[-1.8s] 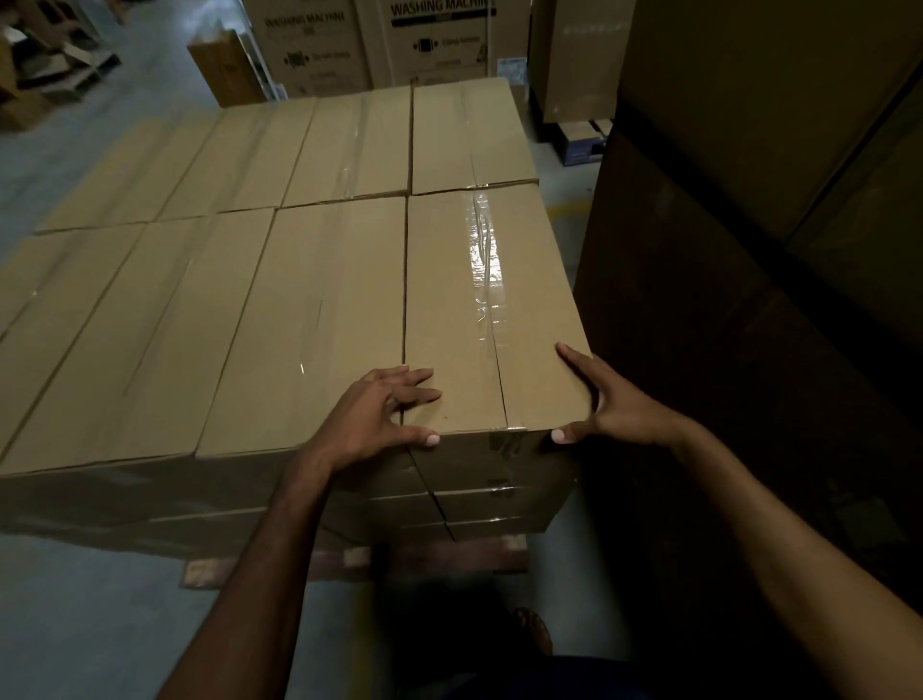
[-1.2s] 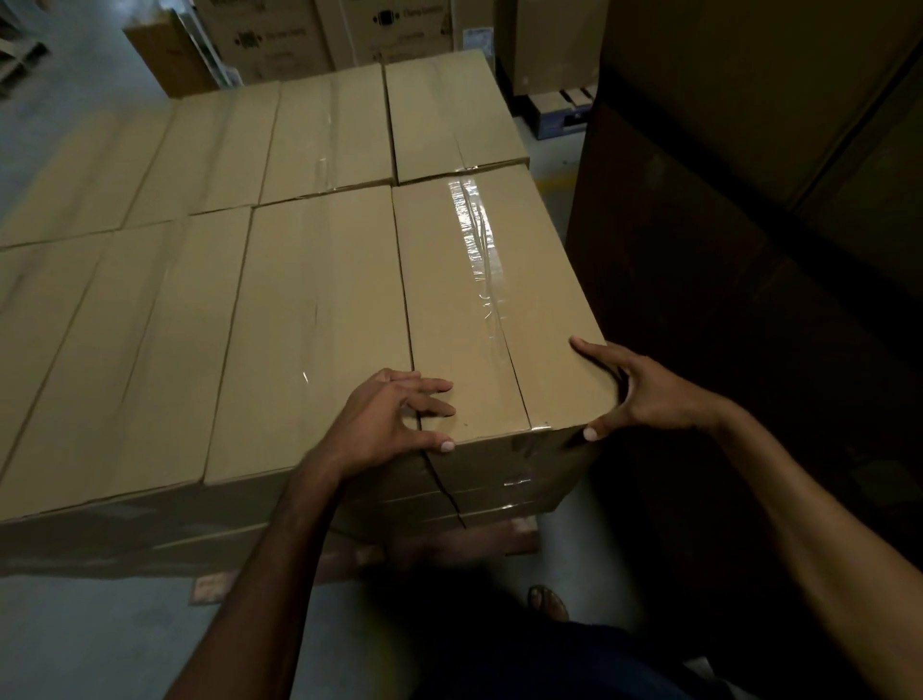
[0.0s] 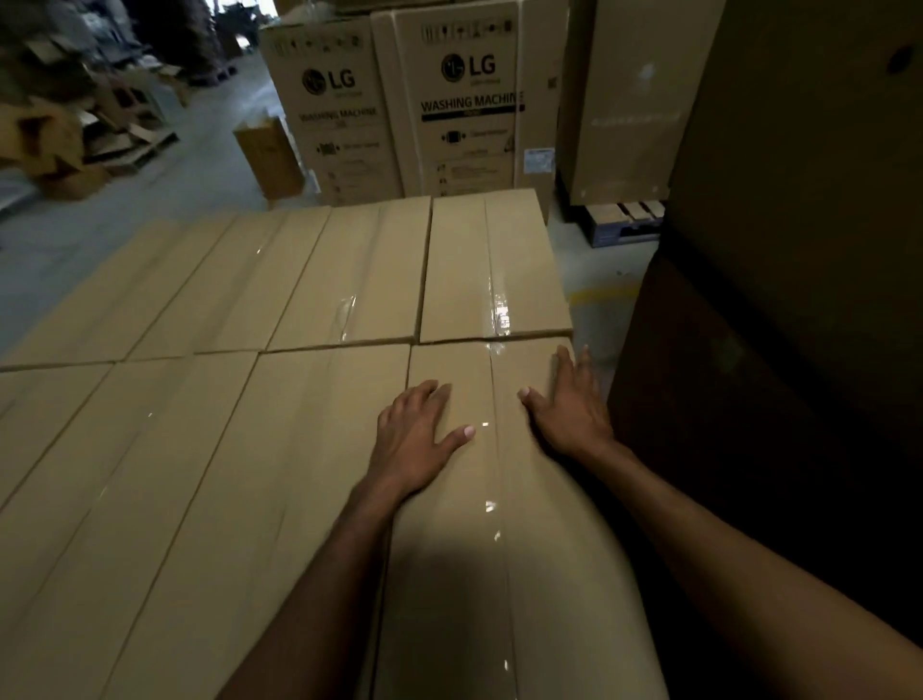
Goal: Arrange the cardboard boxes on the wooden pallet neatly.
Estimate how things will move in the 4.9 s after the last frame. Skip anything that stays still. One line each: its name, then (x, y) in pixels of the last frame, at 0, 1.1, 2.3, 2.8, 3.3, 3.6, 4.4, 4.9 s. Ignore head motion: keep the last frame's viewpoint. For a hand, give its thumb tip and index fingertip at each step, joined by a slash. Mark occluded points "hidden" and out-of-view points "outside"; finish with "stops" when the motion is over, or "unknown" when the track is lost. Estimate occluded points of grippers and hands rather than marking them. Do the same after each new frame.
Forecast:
left hand: (468, 425)/(445, 382) (447, 338)/(430, 325) (341, 478)/(336, 424) (282, 560)/(275, 508) (119, 633)/(124, 585) outside outside outside
right hand: (523, 388)/(567, 348) (545, 316)/(559, 310) (409, 485)/(441, 436) (329, 595)/(376, 519) outside/(200, 604) outside/(60, 605) outside outside

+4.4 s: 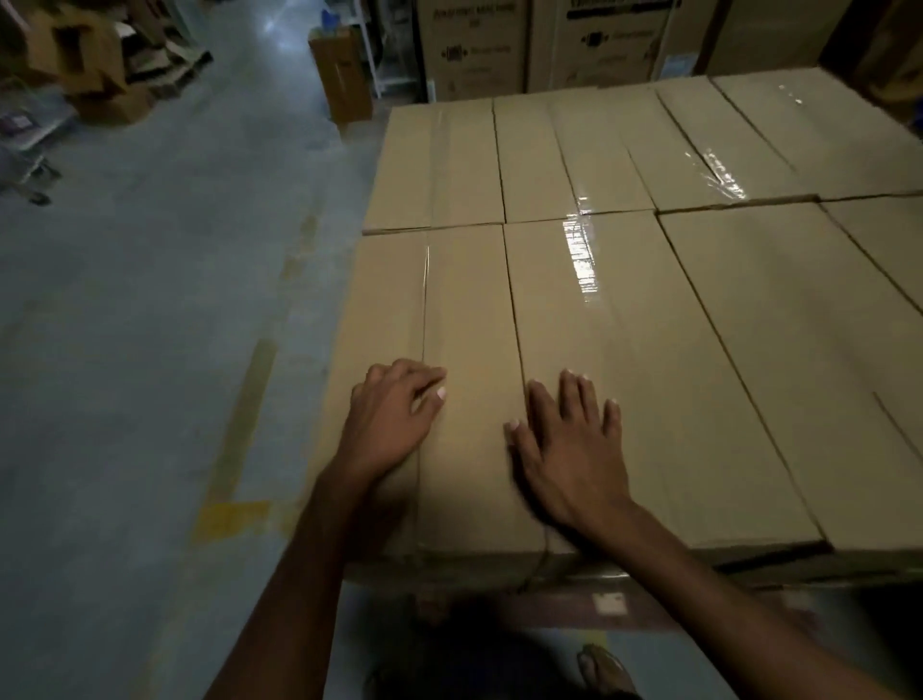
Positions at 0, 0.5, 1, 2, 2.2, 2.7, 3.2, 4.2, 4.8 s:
left hand: (437, 387)/(441, 365) (383, 357)/(411, 336) (356, 315)/(376, 303) (366, 254)/(394, 224) (371, 251)/(396, 226) (372, 254)/(397, 231) (458, 194)/(490, 185) (630, 193)/(662, 182) (666, 192)/(694, 189)
right hand: (516, 420)/(536, 377) (451, 399)/(493, 364) (390, 355)/(431, 336) (355, 261)/(392, 237) (362, 261)/(398, 237) (359, 257)/(392, 234) (453, 225)/(491, 232) (654, 220)/(696, 237) (717, 209)/(722, 224)

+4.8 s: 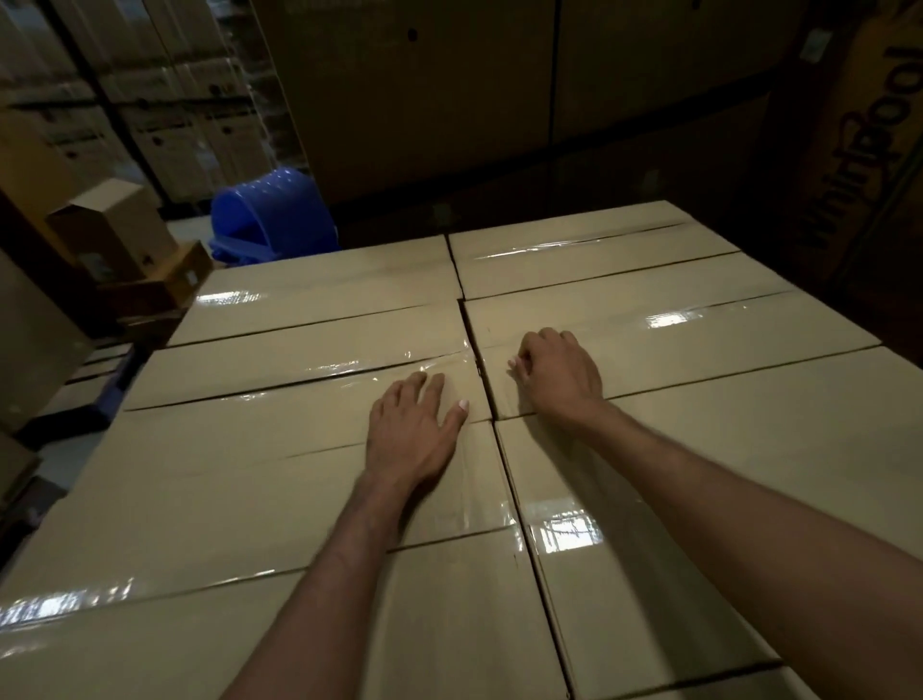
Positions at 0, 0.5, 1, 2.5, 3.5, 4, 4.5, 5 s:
left hand: (460, 400)/(439, 376) (443, 358)/(432, 335) (444, 359)/(432, 338) outside outside outside outside outside
right hand: (515, 352)/(524, 355) (483, 321)/(497, 278) (481, 319)/(491, 296) outside outside outside outside outside

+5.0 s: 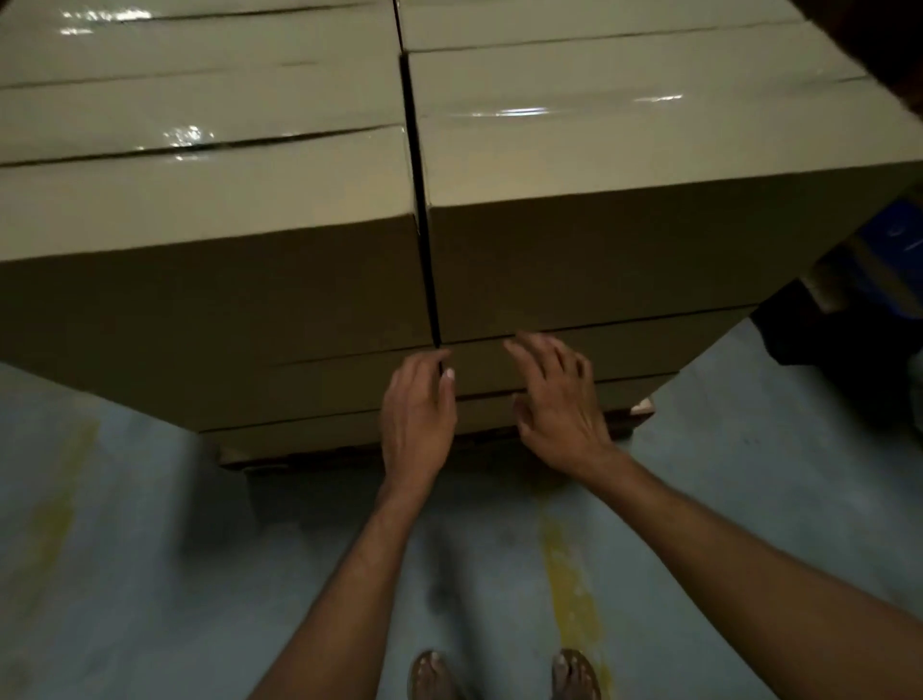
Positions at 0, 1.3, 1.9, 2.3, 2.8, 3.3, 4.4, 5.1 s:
left hand: (447, 375)/(446, 356) (450, 405)/(445, 387) (440, 395)/(441, 385) (439, 395)/(444, 387) (440, 393)/(441, 383) (445, 357)/(438, 340) (382, 253)/(363, 205) (484, 357)/(454, 337)
right hand: (523, 400)/(514, 342) (486, 384)/(484, 354) (484, 348)/(477, 334) (489, 346)/(475, 340) (480, 357)/(470, 348) (492, 333)/(504, 301) (453, 238)/(449, 189) (656, 344)/(701, 328)

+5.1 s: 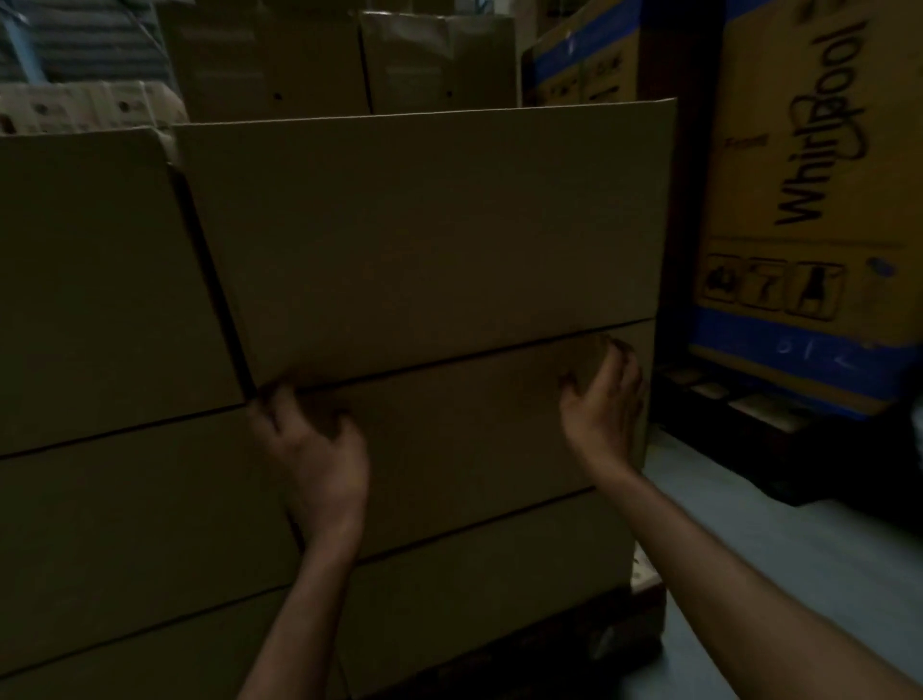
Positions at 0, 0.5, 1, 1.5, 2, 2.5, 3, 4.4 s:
left hand: (334, 417)/(287, 389) (375, 400)/(274, 411) (484, 369)/(463, 349) (486, 365)/(474, 358) (485, 367)/(478, 358) (480, 355)/(468, 333) (344, 337)/(301, 308) (183, 250)/(161, 206)
right hand: (570, 379)/(610, 345) (603, 347)/(652, 327) (643, 334)/(663, 310) (645, 347)/(670, 310) (646, 349)/(662, 309) (631, 332)/(670, 277) (430, 319)/(402, 247) (322, 211)/(311, 107)

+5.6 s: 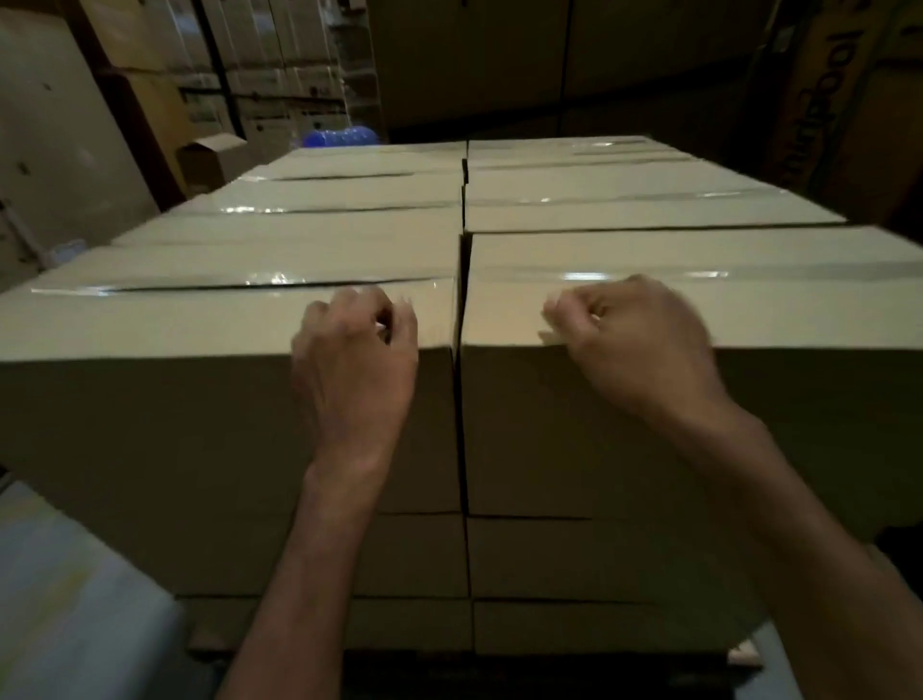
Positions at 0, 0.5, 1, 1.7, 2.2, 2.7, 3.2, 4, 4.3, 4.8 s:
left hand: (401, 308)/(392, 313) (409, 299)/(395, 290) (537, 218)/(526, 201) (712, 204)/(691, 192) (694, 208)/(683, 207) (480, 201)/(467, 197) (441, 223)/(434, 215) (438, 212)/(436, 217) (451, 188)/(447, 199) (444, 176)/(443, 185)
right hand: (555, 299)/(554, 302) (537, 291)/(525, 276) (586, 219)/(576, 218) (800, 190)/(860, 204) (779, 204)/(815, 190) (526, 212)/(531, 196) (488, 209)/(497, 202) (488, 210)/(493, 216) (497, 185)/(502, 190) (490, 169)/(494, 181)

